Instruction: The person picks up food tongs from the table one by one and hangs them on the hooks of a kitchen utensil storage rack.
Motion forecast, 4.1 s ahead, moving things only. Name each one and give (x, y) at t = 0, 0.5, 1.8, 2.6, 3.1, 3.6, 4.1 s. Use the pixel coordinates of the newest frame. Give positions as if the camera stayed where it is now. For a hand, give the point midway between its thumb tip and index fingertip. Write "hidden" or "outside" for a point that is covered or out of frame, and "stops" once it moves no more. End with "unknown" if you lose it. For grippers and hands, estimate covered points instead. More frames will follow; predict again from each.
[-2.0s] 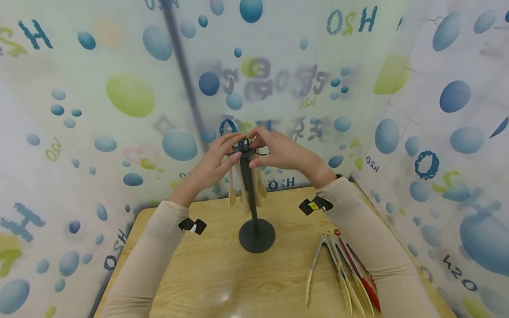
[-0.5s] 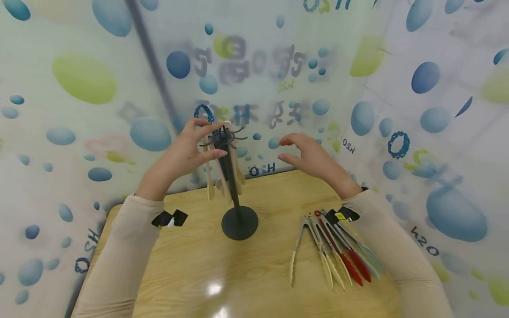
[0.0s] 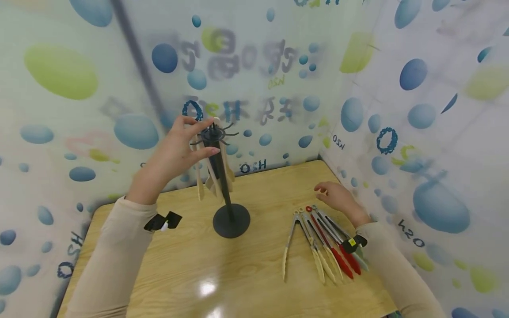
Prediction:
gray-green silicone tongs: (340, 236) (340, 236) (338, 233) (336, 230) (336, 230) (337, 223) (331, 205)
right hand: (310, 192) (319, 211) (319, 213) (320, 214) (320, 213) (321, 207) (314, 184)

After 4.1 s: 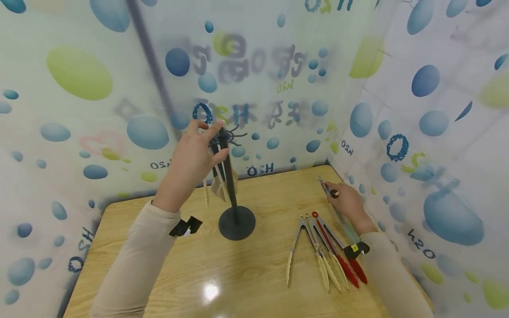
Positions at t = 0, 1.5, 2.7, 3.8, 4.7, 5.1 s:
gray-green silicone tongs: (339, 210) (290, 166) (270, 159) (264, 161) (258, 166) (255, 168)
right hand: (322, 189) (270, 143) (250, 136) (245, 140) (242, 144) (241, 146)

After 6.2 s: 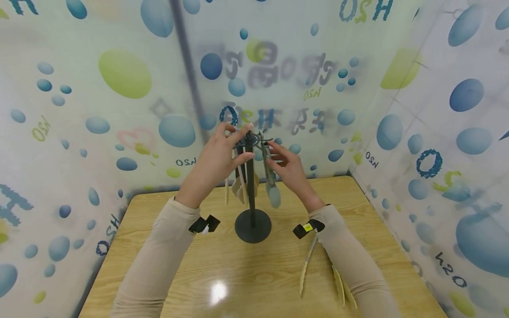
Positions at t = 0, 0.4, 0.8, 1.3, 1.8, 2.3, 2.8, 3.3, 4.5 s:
right hand: (264, 150) (263, 150) (261, 151) (260, 150) (260, 150) (259, 149) (265, 148) (298, 157) (343, 233)

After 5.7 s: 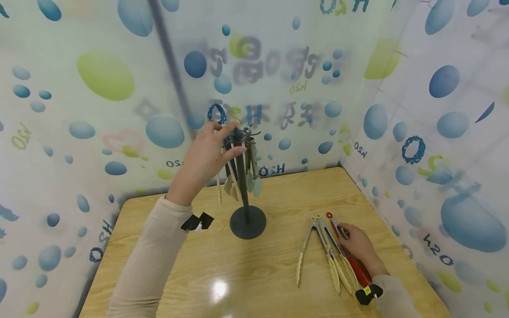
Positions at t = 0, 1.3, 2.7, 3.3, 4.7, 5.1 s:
red silicone tongs: (348, 251) (343, 227) (292, 168) (279, 165) (273, 167) (271, 168)
right hand: (334, 232) (328, 203) (280, 153) (268, 150) (262, 153) (262, 154)

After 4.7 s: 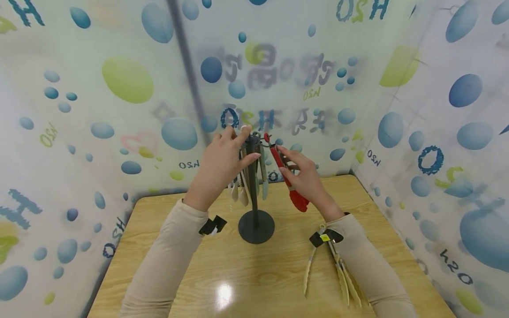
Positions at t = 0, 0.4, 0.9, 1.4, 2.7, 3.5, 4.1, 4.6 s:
red silicone tongs: (285, 172) (284, 173) (280, 175) (275, 175) (270, 174) (270, 172) stops
cream silicone tongs: (347, 274) (347, 274) (347, 274) (347, 274) (347, 274) (347, 274) (347, 274) (342, 257)
right hand: (274, 158) (274, 158) (273, 160) (269, 159) (266, 158) (269, 160) (313, 191) (331, 235)

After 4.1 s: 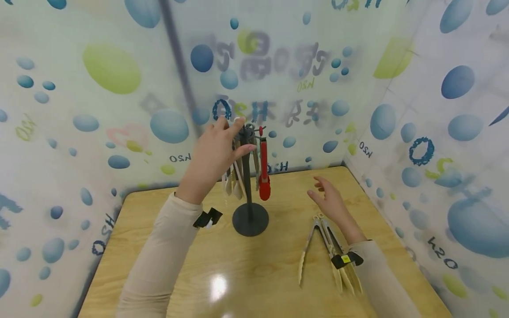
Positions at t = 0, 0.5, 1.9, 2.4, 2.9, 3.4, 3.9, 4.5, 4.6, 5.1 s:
cream silicone tongs: (341, 255) (339, 251) (345, 241) (343, 205) hidden (342, 187) (329, 181) (311, 177) (307, 175) (297, 172)
right hand: (307, 184) (324, 227) (327, 211) (317, 182) (291, 159) (275, 153) (272, 153) (267, 154) stops

